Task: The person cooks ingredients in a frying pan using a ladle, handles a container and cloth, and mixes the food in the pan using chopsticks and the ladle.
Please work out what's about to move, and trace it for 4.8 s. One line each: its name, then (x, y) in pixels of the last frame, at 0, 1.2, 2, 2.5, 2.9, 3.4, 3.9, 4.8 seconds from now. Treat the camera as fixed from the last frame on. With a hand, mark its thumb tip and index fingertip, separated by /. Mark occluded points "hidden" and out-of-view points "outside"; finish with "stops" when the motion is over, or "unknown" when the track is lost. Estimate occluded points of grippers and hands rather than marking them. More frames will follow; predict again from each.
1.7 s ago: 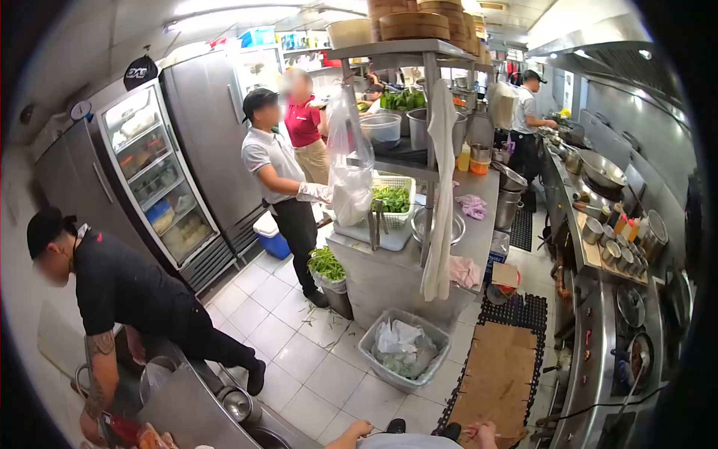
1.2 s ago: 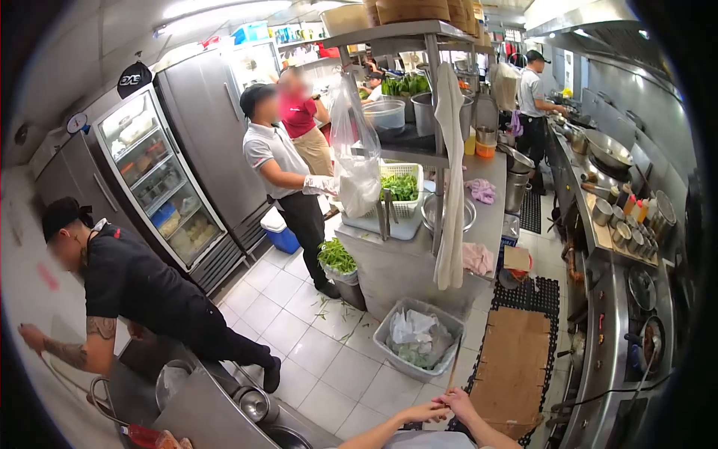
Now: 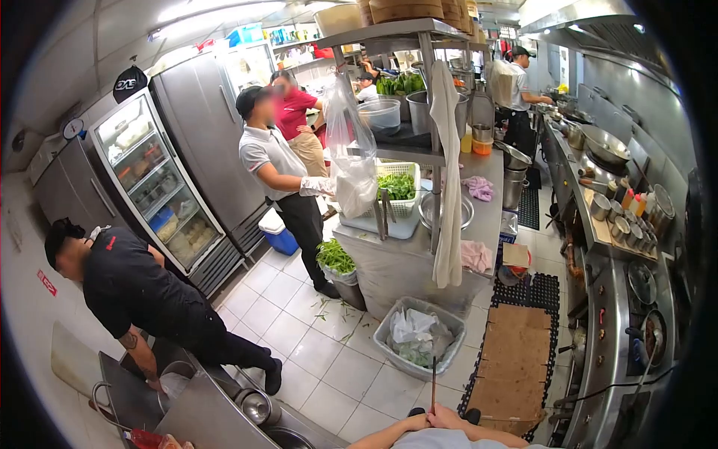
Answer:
wooden chopsticks: (433, 385) (433, 384) (435, 383) (436, 384) (436, 385) (436, 386) (435, 383) (469, 385)
left hand: (435, 426)/(436, 426) (435, 423)/(435, 422) (435, 423)/(434, 422) (435, 424)/(434, 423) (435, 425)/(435, 424) (434, 425)/(434, 424) (437, 424)/(435, 423) (392, 425)/(389, 428)
right hand: (428, 415)/(432, 413) (429, 413)/(432, 411) (429, 413)/(433, 411) (429, 412)/(434, 411) (429, 412)/(434, 411) (428, 413)/(434, 411) (429, 412)/(432, 410) (461, 412)/(461, 411)

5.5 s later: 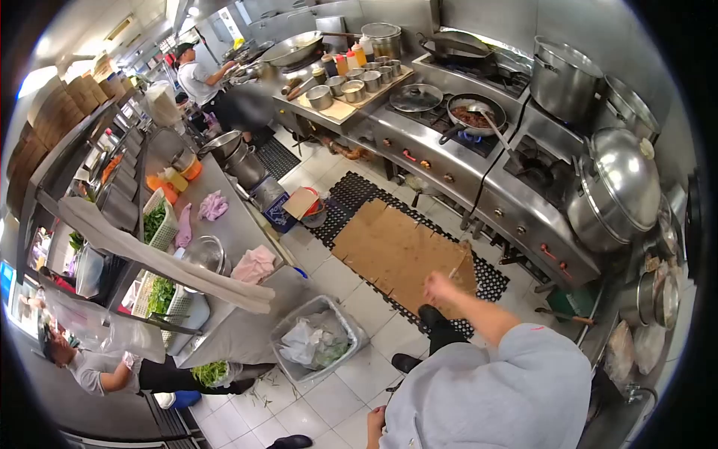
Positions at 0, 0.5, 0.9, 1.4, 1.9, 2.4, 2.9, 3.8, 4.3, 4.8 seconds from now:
wooden chopsticks: (455, 269) (482, 180) (470, 184) (466, 188) (431, 240) (392, 292) (406, 311) (372, 260) (386, 184) (391, 152)
left hand: (384, 406)/(386, 407) (373, 394)/(376, 393) (387, 412)/(391, 414) (370, 396)/(375, 397) (390, 405)/(386, 400) (379, 394)/(383, 394) (380, 398)/(384, 398) (391, 301)/(396, 304) (406, 210)/(411, 215) (399, 166)/(404, 171)
right hand: (426, 282)/(426, 281) (471, 185)/(470, 184) (463, 190)/(463, 196) (459, 200)/(457, 205) (415, 316)/(413, 316) (408, 316)/(408, 313) (415, 321)/(415, 318) (382, 296)/(382, 292) (419, 205)/(417, 208) (403, 157)/(402, 157)

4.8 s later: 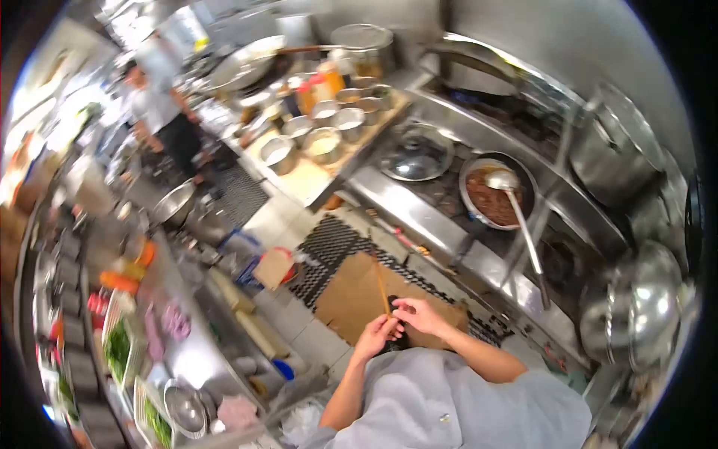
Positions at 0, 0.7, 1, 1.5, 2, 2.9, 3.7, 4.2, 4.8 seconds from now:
wooden chopsticks: (383, 292) (457, 208) (457, 222) (436, 217) (420, 238) (442, 213) stops
long steel ladle: (524, 230) (529, 220) (527, 209) (518, 210) (543, 220) (537, 233) (521, 214) (542, 201) (542, 212)
left hand: (393, 319)/(399, 322) (444, 240)/(444, 245) (454, 242)/(452, 249) (458, 240)/(448, 253) (465, 241)/(455, 255) (468, 239)/(456, 250) stops
right hand: (399, 310)/(398, 303) (536, 253)/(541, 237) (540, 237)/(538, 219) (550, 245)/(547, 240) (578, 257)/(570, 232) (568, 278)/(565, 251) (561, 249)/(549, 229) (585, 231)/(571, 212) (577, 242)/(569, 222)

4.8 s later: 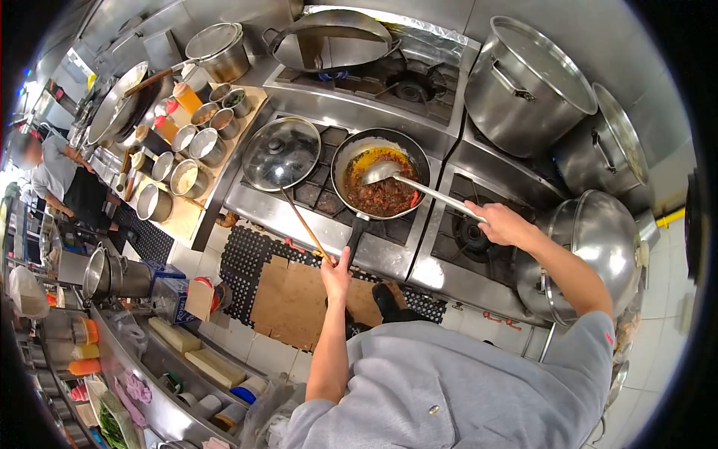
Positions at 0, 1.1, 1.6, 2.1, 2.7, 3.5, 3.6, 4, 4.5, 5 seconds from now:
wooden chopsticks: (307, 227) (307, 227) (307, 227) (306, 227) (304, 228) (285, 370) (297, 381) (320, 417) (326, 418) (368, 368)
long steel ladle: (433, 193) (434, 207) (420, 195) (411, 180) (447, 198) (415, 219) (417, 221) (416, 235) stops
left hand: (346, 247)/(335, 261) (346, 248)/(334, 261) (346, 248)/(334, 262) (345, 248)/(334, 262) (346, 249)/(335, 261) (308, 381)/(322, 382) (317, 394)/(333, 395) (342, 426)/(356, 421) (372, 422)/(363, 418) outside/(367, 447)
right hand: (483, 226)/(468, 203) (481, 247)/(472, 220) (459, 237)/(454, 212) (451, 218)/(443, 196) (514, 232)/(493, 208) (450, 261)/(446, 237) (451, 261)/(447, 236) (392, 348)/(383, 333) (354, 421)/(361, 419) (383, 372)/(385, 370)

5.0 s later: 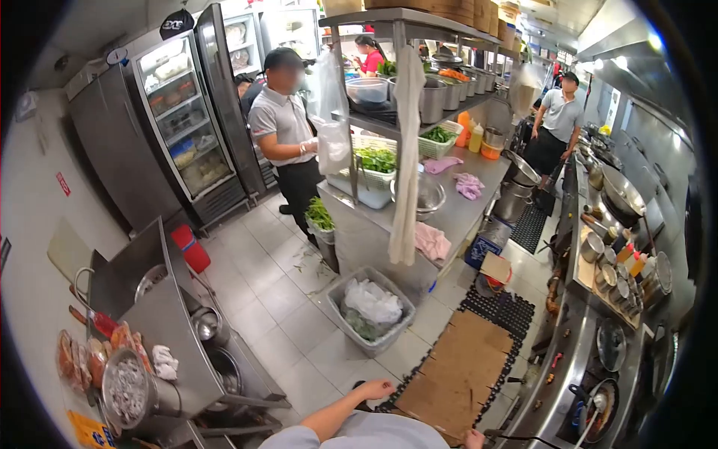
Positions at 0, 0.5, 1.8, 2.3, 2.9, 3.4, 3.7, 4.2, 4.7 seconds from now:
wooden chopsticks: (471, 410) (390, 340) (478, 361) (530, 358) (556, 335) (572, 352) (591, 352) (592, 364) (593, 365)
long steel ladle: (590, 424) (590, 424) (590, 424) (590, 424) (582, 435) (584, 432) (597, 429) (601, 425) (607, 435)
left hand: (395, 392)/(390, 391) (294, 389)/(294, 396) (435, 350)/(431, 353) (521, 383)/(516, 392) (551, 347)/(543, 357) (574, 366)/(564, 371) (586, 373)/(578, 378) (579, 387)/(577, 380) (580, 387)/(577, 381)
right hand: (462, 422)/(460, 423) (404, 353)/(404, 350) (465, 385)/(460, 388) (514, 395)/(511, 391) outside outside outside (587, 446)/(595, 442) unknown

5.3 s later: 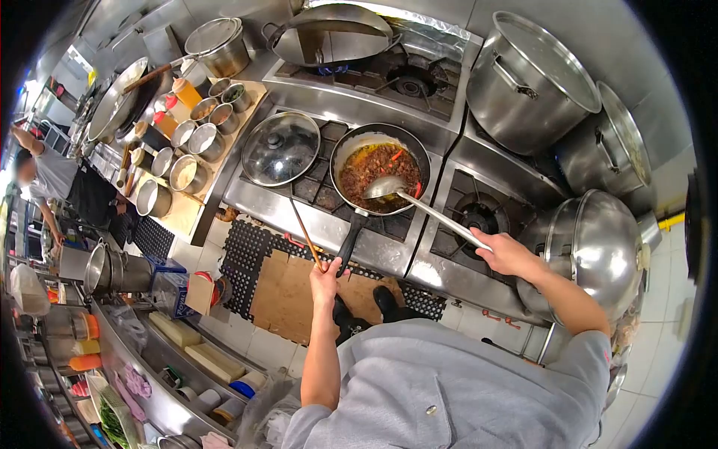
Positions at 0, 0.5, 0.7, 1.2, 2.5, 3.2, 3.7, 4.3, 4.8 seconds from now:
wooden chopsticks: (305, 233) (305, 234) (305, 235) (306, 235) (302, 235) (300, 237) (310, 243) (299, 248) (317, 385)
long steel ladle: (435, 214) (439, 200) (429, 177) (441, 199) (400, 191) (453, 195) (441, 230) (429, 235) (441, 271)
left hand: (339, 258)/(329, 268) (338, 258)/(328, 268) (339, 258)/(328, 268) (339, 258)/(328, 269) (338, 257)/(326, 269) (336, 258)/(325, 269) (339, 255)/(330, 268) (328, 263)/(326, 276) (336, 388)/(340, 390)
right hand: (480, 254)/(474, 230) (482, 240)/(476, 215) (467, 217)/(459, 194) (469, 248)/(469, 222) (442, 230)/(434, 206) (513, 237)/(499, 209) (501, 261)/(490, 241) (464, 281)/(459, 256) (465, 268)/(470, 242)

